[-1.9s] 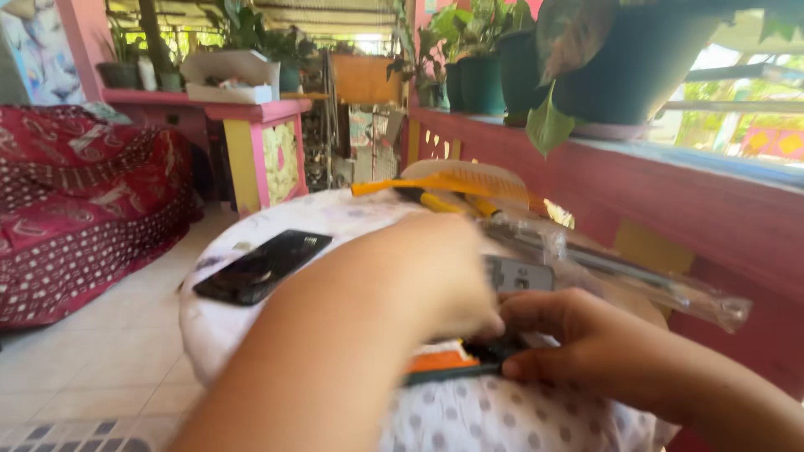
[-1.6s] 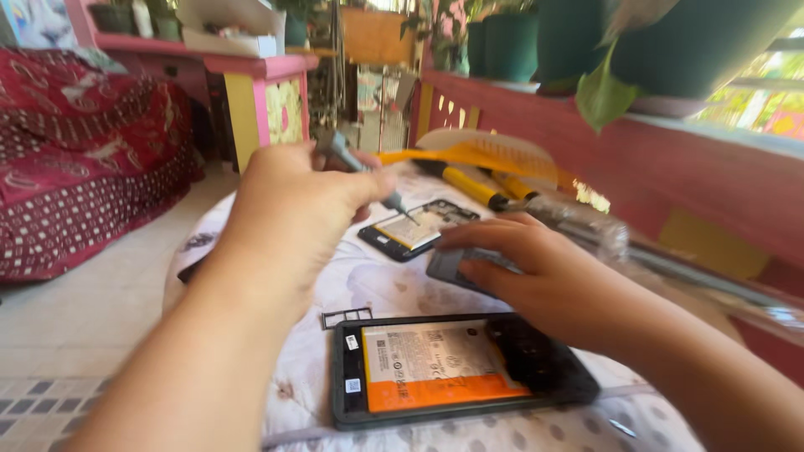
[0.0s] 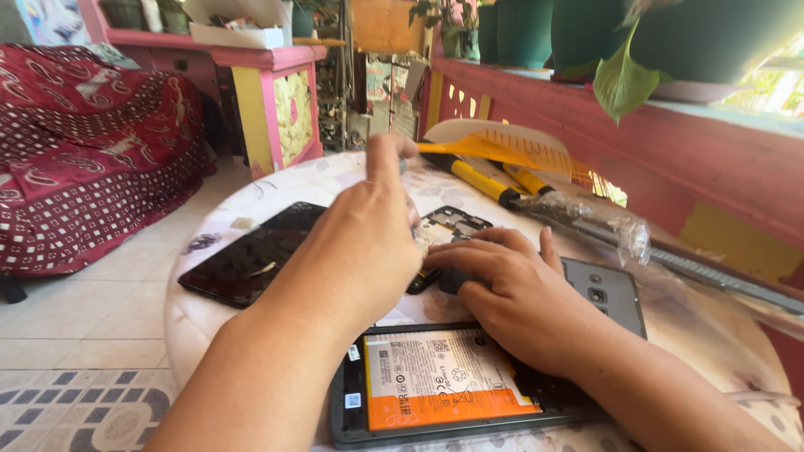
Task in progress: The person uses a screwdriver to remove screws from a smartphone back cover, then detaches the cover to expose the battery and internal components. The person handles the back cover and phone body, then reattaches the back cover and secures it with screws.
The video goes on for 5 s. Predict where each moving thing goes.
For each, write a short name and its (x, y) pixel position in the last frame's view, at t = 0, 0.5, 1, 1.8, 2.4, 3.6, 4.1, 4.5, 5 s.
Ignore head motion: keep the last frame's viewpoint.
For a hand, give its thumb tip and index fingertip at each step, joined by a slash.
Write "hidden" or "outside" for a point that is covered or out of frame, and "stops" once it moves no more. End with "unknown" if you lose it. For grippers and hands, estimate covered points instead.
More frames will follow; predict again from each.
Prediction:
gray precision screwdriver: (404, 176) (410, 212) (405, 206) (405, 205) hidden hidden hidden hidden hidden
left hand: (399, 214)/(403, 161) (416, 227)/(410, 173) (415, 223)/(400, 175) (420, 213)/(404, 169) (432, 208)/(424, 160) (406, 226)/(411, 172) (421, 221)/(410, 158) (420, 213)/(396, 153) (402, 210)/(393, 162)
right hand: (468, 291)/(432, 259) (470, 297)/(427, 270) (469, 297)/(424, 266) (466, 296)/(424, 267) (463, 298)/(432, 267) (460, 299)/(425, 266) (487, 257)/(446, 246) (484, 254)/(439, 251) (483, 261)/(436, 256)

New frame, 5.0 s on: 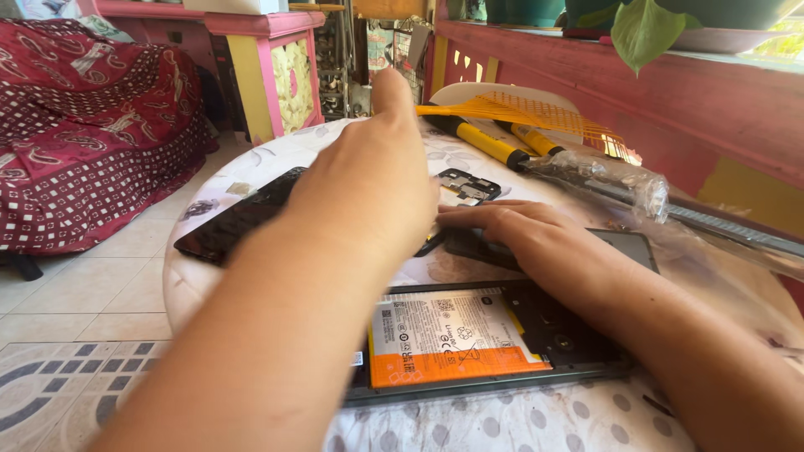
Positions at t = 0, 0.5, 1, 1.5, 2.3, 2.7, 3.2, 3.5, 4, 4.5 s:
gray precision screwdriver: hidden hidden hidden hidden (392, 138) (295, 174) (348, 193) (364, 197) (374, 198) (390, 209)
opened smartphone with orange battery: (477, 336) (477, 336) (477, 336) (477, 336) (477, 336) (477, 336) (504, 328) stops
left hand: (402, 167)/(390, 115) (417, 156)/(423, 103) (418, 152)/(411, 106) (429, 167)/(406, 107) (409, 138)/(373, 84) (363, 159)/(253, 82) (395, 206)/(318, 125) (417, 208)/(344, 127) (421, 214)/(354, 127) (426, 219)/(375, 109)
right hand: (490, 219)/(440, 217) (492, 220)/(444, 221) (489, 217)/(443, 219) (491, 218)/(443, 218) (522, 198)/(479, 179) (460, 298)/(444, 252) (448, 397)/(426, 281) (449, 402)/(428, 282) stops

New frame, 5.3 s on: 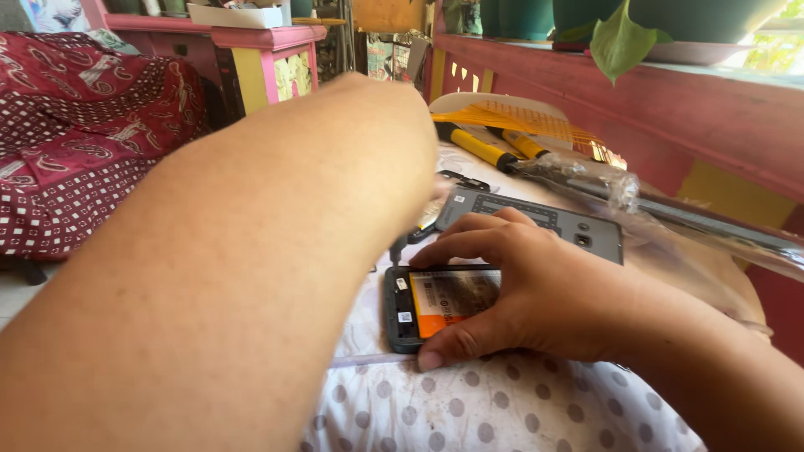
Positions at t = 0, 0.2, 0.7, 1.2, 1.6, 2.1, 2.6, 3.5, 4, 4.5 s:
gray precision screwdriver: (400, 244) (396, 250) (372, 245) (386, 246) (398, 246) (395, 250) (394, 249) (391, 247) (371, 225) (334, 153)
left hand: (412, 199)/(394, 156) (388, 208)/(368, 168) (363, 235)/(339, 198) (358, 224)/(335, 191) (352, 229)/(329, 198) (362, 227)/(338, 199) (355, 229)/(330, 205) (353, 225)/(330, 208) (377, 203)/(354, 197) (357, 139)/(345, 153)
right hand: (437, 370)/(419, 271) (431, 377)/(414, 273) (427, 379)/(413, 274) (432, 383)/(413, 276) (432, 376)/(416, 273) (431, 379)/(415, 273) (431, 377)/(419, 275) (434, 378)/(418, 274) (433, 375)/(421, 268) (428, 329)/(425, 247)

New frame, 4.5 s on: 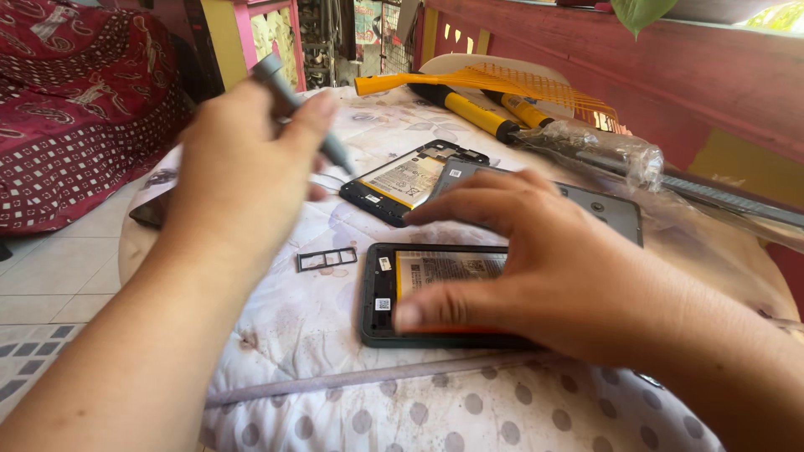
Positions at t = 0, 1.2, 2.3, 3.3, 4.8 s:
gray precision screwdriver: (305, 118) (391, 126) (401, 171) hidden hidden
left hand: (332, 101)/(319, 118) (420, 126)/(381, 109) (431, 160)/(394, 111) (413, 129)/(402, 95) (400, 118)/(386, 95)
right hand: (415, 331)/(414, 231) (408, 277)/(413, 238) (403, 283)/(412, 238) (411, 280)/(422, 241) (408, 277)/(412, 244)

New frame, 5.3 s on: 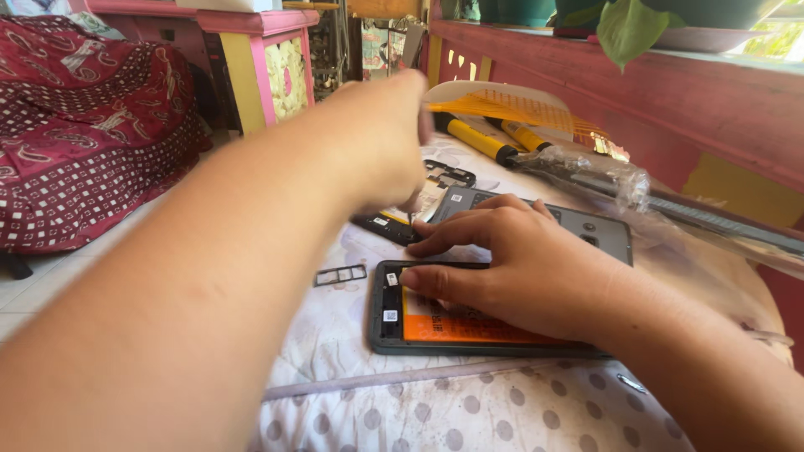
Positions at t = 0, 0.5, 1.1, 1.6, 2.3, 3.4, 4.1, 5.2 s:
gray precision screwdriver: (410, 211) (414, 208) (414, 202) (353, 150) (372, 211) (384, 180) (406, 265) (402, 256)
left hand: (429, 192)/(409, 132) (442, 178)/(420, 129) (425, 187)/(406, 173) (379, 168)/(324, 83) (401, 260)/(375, 151) (373, 238)/(383, 212) (341, 248)/(350, 223) (352, 247)/(361, 227)
right hand: (416, 284)/(418, 255) (416, 283)/(418, 254) (423, 284)/(424, 262) (436, 285)/(430, 257) (429, 354)/(415, 281) (421, 361)/(400, 287) (404, 294)/(387, 269) (394, 297)/(369, 223)

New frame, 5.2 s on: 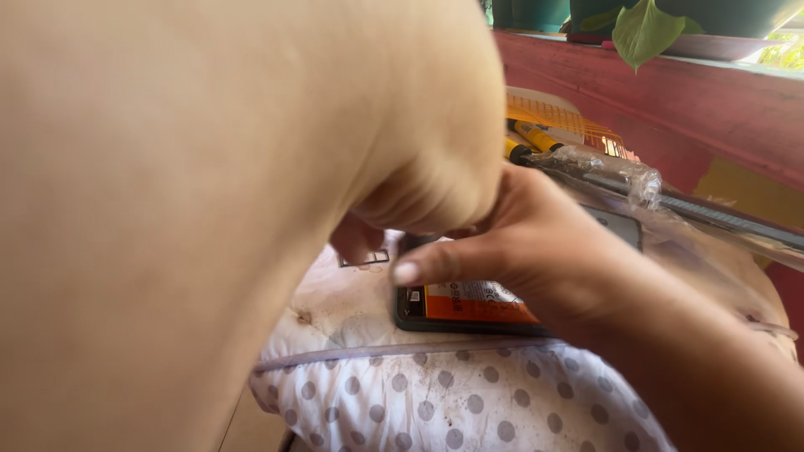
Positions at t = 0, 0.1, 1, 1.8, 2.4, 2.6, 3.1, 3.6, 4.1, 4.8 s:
gray precision screwdriver: (412, 241) hidden hidden (415, 251) (420, 249) (416, 254) (408, 265) hidden hidden (400, 246)
left hand: (365, 231)/(373, 214) (368, 230)/(375, 214) (377, 223)/(384, 210) (410, 236)/(412, 226) (429, 235)/(415, 250) (433, 267)/(403, 279) (432, 261)/(430, 239) (416, 270)/(394, 265) (422, 265)/(401, 272) (447, 251)/(404, 249)
right hand: (406, 277)/(381, 209) (403, 288)/(378, 215) (395, 291)/(369, 213) (423, 277)/(389, 225) (420, 279)/(396, 199) (422, 278)/(417, 174) (402, 303)/(407, 179) (408, 295)/(423, 180) (398, 306)/(418, 187) (418, 288)/(436, 193)

